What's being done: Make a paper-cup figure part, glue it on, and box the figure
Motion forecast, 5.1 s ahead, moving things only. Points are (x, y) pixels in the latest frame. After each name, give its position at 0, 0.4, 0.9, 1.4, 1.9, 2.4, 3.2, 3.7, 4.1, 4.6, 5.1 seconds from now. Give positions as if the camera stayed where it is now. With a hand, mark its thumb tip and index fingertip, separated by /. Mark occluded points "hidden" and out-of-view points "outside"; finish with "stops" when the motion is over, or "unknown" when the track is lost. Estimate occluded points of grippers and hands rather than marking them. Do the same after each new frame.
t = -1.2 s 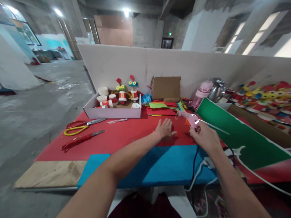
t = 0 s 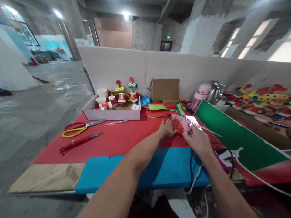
pink hot glue gun: (183, 122) (180, 125) (172, 130) stops
small paper scraps: hidden hidden hidden hidden hidden (124, 143) (124, 143) (130, 140) (130, 143) stops
left hand: (178, 131)/(173, 123) (150, 131)/(148, 130) (136, 128)/(135, 129) (135, 127)/(134, 131) (126, 127)/(127, 130) (116, 139)/(121, 136) (123, 152)/(118, 138) (126, 136)/(135, 127) (122, 142)/(122, 133) (132, 133)/(139, 125) (114, 141)/(124, 131)
right hand: (185, 130)/(187, 133) (182, 134)/(184, 134) (174, 138)/(176, 133) (157, 138)/(160, 134) (141, 140)/(144, 131) (135, 142)/(137, 132) (138, 157)/(144, 144) (139, 139)/(141, 131) (142, 143)/(147, 133) (138, 133)/(139, 126) (145, 137)/(146, 139)

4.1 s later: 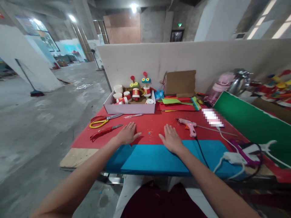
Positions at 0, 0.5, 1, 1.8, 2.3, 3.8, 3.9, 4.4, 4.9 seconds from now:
left hand: (140, 133)/(139, 126) (148, 126)/(153, 119) (133, 132)/(141, 124) (146, 146)/(149, 143) unknown
right hand: (158, 135)/(162, 127) (154, 126)/(154, 120) (162, 129)/(162, 131) (165, 129)/(162, 130) (169, 128)/(167, 123) (169, 130)/(165, 129) stops

